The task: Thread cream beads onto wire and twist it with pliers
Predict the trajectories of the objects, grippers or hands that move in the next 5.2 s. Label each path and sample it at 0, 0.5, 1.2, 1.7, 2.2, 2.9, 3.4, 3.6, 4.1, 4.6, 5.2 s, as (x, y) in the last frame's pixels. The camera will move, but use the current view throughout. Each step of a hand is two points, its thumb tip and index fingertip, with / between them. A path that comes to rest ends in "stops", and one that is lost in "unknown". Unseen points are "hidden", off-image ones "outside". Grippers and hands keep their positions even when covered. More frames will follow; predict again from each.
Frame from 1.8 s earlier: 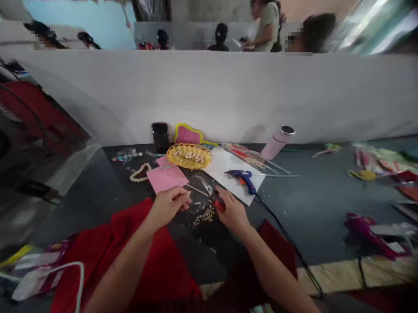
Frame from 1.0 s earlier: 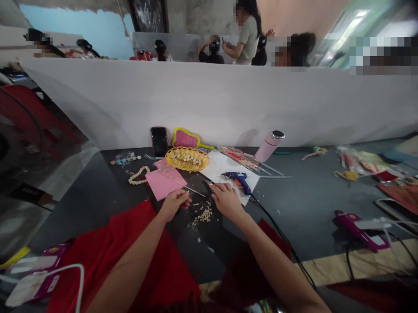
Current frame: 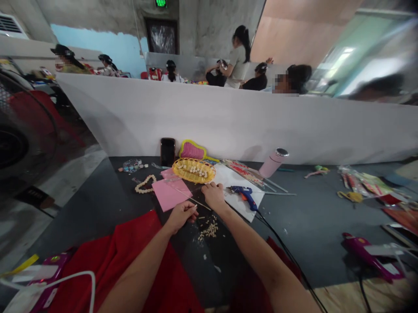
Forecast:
short thin wooden stick: (195, 206) (201, 205) (206, 207) (208, 211) (210, 216) (210, 216) (210, 216) (211, 217) (213, 221) (211, 218) (210, 215)
small cream bead: hidden hidden (210, 205) (210, 210) (212, 215) (213, 215) (213, 216) (212, 216) (214, 220) (212, 217) (212, 214)
left hand: (198, 208)/(196, 211) (204, 206)/(202, 207) (208, 208)/(206, 209) (211, 212)/(209, 215) (212, 216)/(210, 221) (212, 218)/(212, 221) (212, 218)/(211, 222) (213, 218)/(212, 224) (214, 223)/(213, 229) (213, 220)/(212, 226) (211, 217)/(209, 221)
right hand: (206, 192)/(204, 193) (218, 197)/(213, 198) (215, 208)/(212, 208) (214, 211)/(212, 211) (215, 216)/(212, 216) (216, 215)/(210, 213) (217, 216)/(213, 215) (217, 216)/(213, 217) (217, 217)/(216, 221) (215, 216)/(215, 221) (214, 211)/(215, 217)

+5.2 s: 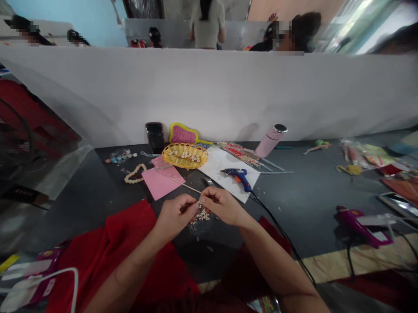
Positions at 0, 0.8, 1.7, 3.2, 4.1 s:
red-handled pliers: (210, 183) (210, 183) (215, 195) (197, 198) (199, 202)
short thin wooden stick: (197, 203) (197, 203) (189, 195) (177, 183) (180, 186)
left hand: (198, 205)/(197, 208) (196, 204)/(196, 209) (187, 198)/(189, 198) (178, 186)/(180, 186) (182, 189)/(183, 192)
right hand: (200, 199)/(203, 204) (200, 199)/(201, 204) (219, 201)/(219, 197) (211, 208)/(200, 199) (208, 215)/(199, 193)

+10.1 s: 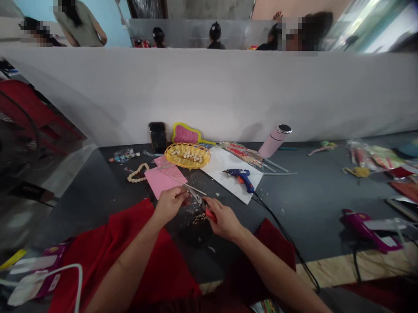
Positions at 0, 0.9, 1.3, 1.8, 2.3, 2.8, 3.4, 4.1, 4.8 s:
red-handled pliers: (203, 206) (219, 192) (219, 197) stops
short thin wooden stick: (185, 191) (200, 206) (196, 215) (186, 212) (186, 212) (186, 212) (186, 212) (190, 212) (198, 214)
left hand: (188, 192)/(190, 197) (202, 203)/(201, 205) (197, 214)/(196, 218) (190, 216)/(190, 213) (190, 216)/(190, 213) (190, 216)/(191, 210) (190, 218)/(191, 210) (190, 216)/(190, 212) (200, 218)/(198, 219)
right hand: (212, 216)/(203, 198) (232, 197)/(229, 190) (284, 208)/(287, 208) unknown

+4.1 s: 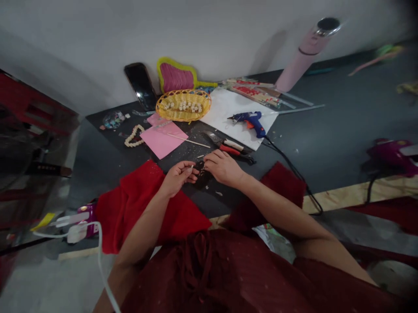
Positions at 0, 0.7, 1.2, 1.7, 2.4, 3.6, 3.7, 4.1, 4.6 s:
short thin wooden stick: (193, 166) (202, 167) (201, 171) stops
left hand: (194, 170)/(194, 166) (204, 170)/(203, 171) (204, 173)/(203, 175) stops

